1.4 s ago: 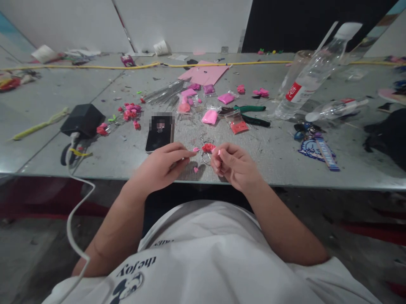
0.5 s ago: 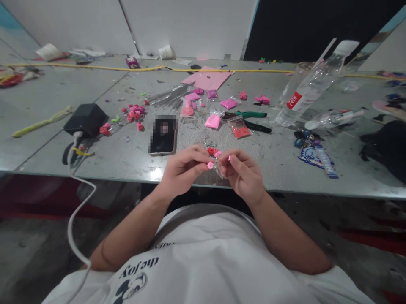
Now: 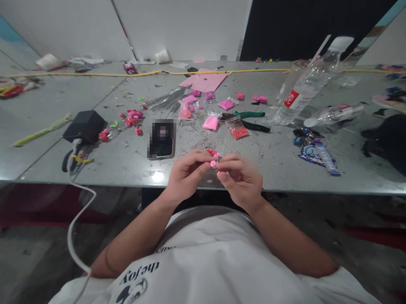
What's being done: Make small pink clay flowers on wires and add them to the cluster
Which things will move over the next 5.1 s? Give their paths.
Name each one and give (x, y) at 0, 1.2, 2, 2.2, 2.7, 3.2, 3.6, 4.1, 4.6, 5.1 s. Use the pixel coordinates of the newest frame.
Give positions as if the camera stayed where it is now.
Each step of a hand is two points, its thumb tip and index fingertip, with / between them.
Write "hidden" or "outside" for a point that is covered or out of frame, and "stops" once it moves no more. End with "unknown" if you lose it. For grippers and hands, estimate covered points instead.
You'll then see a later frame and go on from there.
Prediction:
small pink clay flower: (213, 164) (214, 170) (214, 172) (215, 171) (214, 172) (195, 167) stops
left hand: (212, 165)/(217, 164) (216, 177)/(218, 173) (214, 178)/(217, 174) (216, 177)/(218, 173) (213, 178)/(217, 174) (194, 167)/(199, 166) (197, 155)/(199, 151) (204, 154)/(204, 151) (205, 164)/(203, 160) (201, 153)/(201, 148)
right hand: (217, 176)/(216, 169) (216, 173)/(218, 169) (217, 174)/(221, 168) (217, 173)/(221, 170) (215, 180)/(222, 174) (223, 165)/(223, 164) (223, 164)/(223, 163) (207, 160)/(204, 157) (205, 162)/(205, 165) (217, 151)/(213, 159)

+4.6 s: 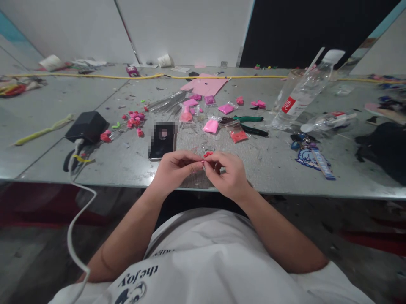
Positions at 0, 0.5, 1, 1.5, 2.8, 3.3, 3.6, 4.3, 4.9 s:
small pink clay flower: (194, 171) (194, 171) (194, 171) hidden (202, 174) (195, 171) (194, 170) (203, 164) (211, 167)
left hand: (206, 166)/(203, 162) (201, 156)/(201, 151) (199, 155)/(201, 156) (205, 164)/(200, 168) (204, 177)/(198, 178) (194, 168)/(195, 167) (191, 173)/(197, 167) (204, 167)/(205, 163) (209, 169)/(217, 164)
right hand: (205, 164)/(205, 167) (217, 154)/(213, 161) (218, 154)/(212, 153) (207, 167)/(207, 166) (202, 179)/(202, 176) (216, 169)/(217, 168) (222, 161)/(223, 166) (225, 165)/(216, 174) (219, 176)/(215, 172)

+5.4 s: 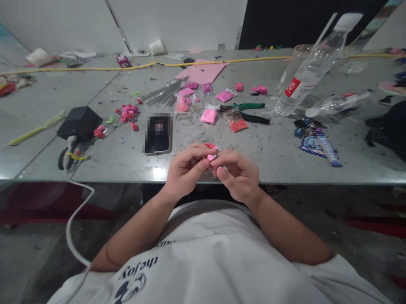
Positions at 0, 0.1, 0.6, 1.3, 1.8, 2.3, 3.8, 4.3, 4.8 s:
wire cluster of red and pink clay flowers: (211, 146) (211, 146) (211, 146) (211, 146) (211, 146) (211, 146) (209, 147) (206, 140) (205, 140)
small pink clay flower: (211, 157) (211, 159) (209, 158) (211, 158) (211, 164) (212, 170) (226, 148) (229, 145) (222, 143)
left hand: (209, 163)/(215, 154) (210, 166)/(216, 155) (208, 161)/(215, 153) (209, 162)/(214, 154) (208, 167)/(215, 164) (208, 172)/(220, 173) (212, 158)/(203, 136) (210, 148)/(203, 138) (206, 148)/(202, 142)
right hand: (216, 173)/(212, 168) (216, 173)/(211, 168) (213, 165)/(211, 167) (212, 164)/(211, 167) (210, 169)/(223, 177) (209, 179)/(226, 179) (225, 151)/(223, 149) (228, 149)/(228, 144) (224, 147)/(219, 142)

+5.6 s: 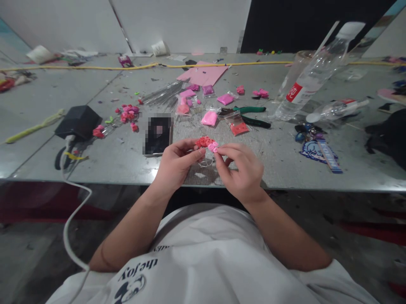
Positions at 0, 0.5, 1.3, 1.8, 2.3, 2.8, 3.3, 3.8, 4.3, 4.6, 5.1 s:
wire cluster of red and pink clay flowers: (206, 144) (207, 146) (207, 152) (206, 153) (208, 156) (214, 156) (215, 159) (191, 131) (201, 90) (201, 112) (207, 117)
small pink clay flower: (215, 149) (216, 150) (215, 158) (214, 154) (217, 158) (223, 156) (225, 158) (201, 132) hidden hidden hidden
small pink clay lump: (195, 152) (195, 152) (195, 152) (195, 152) (195, 152) (195, 152) (195, 152) (195, 152) (197, 145) (205, 142) (208, 143)
left hand: (207, 151)/(203, 144) (208, 155)/(205, 145) (209, 160)/(206, 151) (211, 161)/(204, 150) (212, 165)/(208, 155) (210, 169)/(207, 157) (211, 175)/(211, 154) (187, 142)/(182, 130) (198, 95)/(198, 84) (199, 109)/(200, 103) (204, 104)/(208, 104)
right hand: (219, 156)/(215, 153) (220, 157)/(216, 154) (215, 161)/(213, 157) (213, 163)/(212, 152) (214, 163)/(212, 154) (216, 164)/(216, 156) (215, 165)/(216, 154) (223, 151)/(220, 145) (197, 147)/(200, 148) (209, 142)/(208, 145) (211, 117)/(215, 124)

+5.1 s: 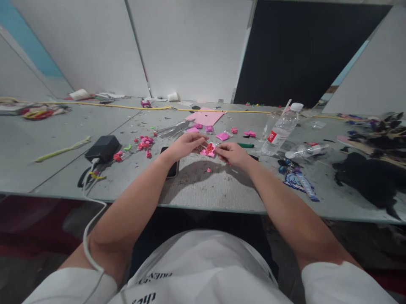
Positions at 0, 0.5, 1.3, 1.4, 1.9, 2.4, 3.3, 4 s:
left hand: (207, 141)/(210, 140) (212, 151)/(211, 138) (211, 147)/(209, 137) (212, 148)/(210, 138) (212, 149)/(211, 143) (212, 148)/(212, 145) (213, 157)/(213, 153) (213, 149)/(216, 140)
right hand: (212, 150)/(215, 155) (211, 147)/(214, 154) (212, 149)/(216, 156) (213, 149)/(216, 156) (213, 150)/(216, 156) (214, 151)/(216, 158) (214, 152)/(219, 159) (218, 143)/(224, 145)

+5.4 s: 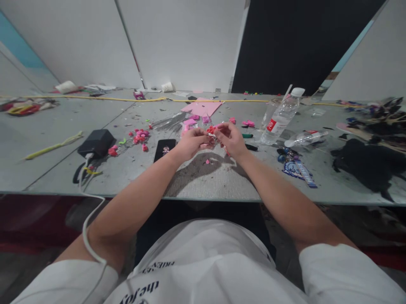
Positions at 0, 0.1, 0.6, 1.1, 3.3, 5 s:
wire cluster of red and pink clay flowers: (213, 132) (213, 132) (210, 131) (165, 132) (155, 132) (155, 132)
left hand: (212, 139)/(207, 136) (211, 140)/(207, 136) (208, 136)/(203, 133) (161, 134)/(161, 132) unknown
right hand: (213, 131)/(217, 131) (210, 137)/(216, 129) (210, 137)/(214, 129) (211, 138)/(213, 141) (183, 126)/(187, 128) (236, 121)/(236, 128)

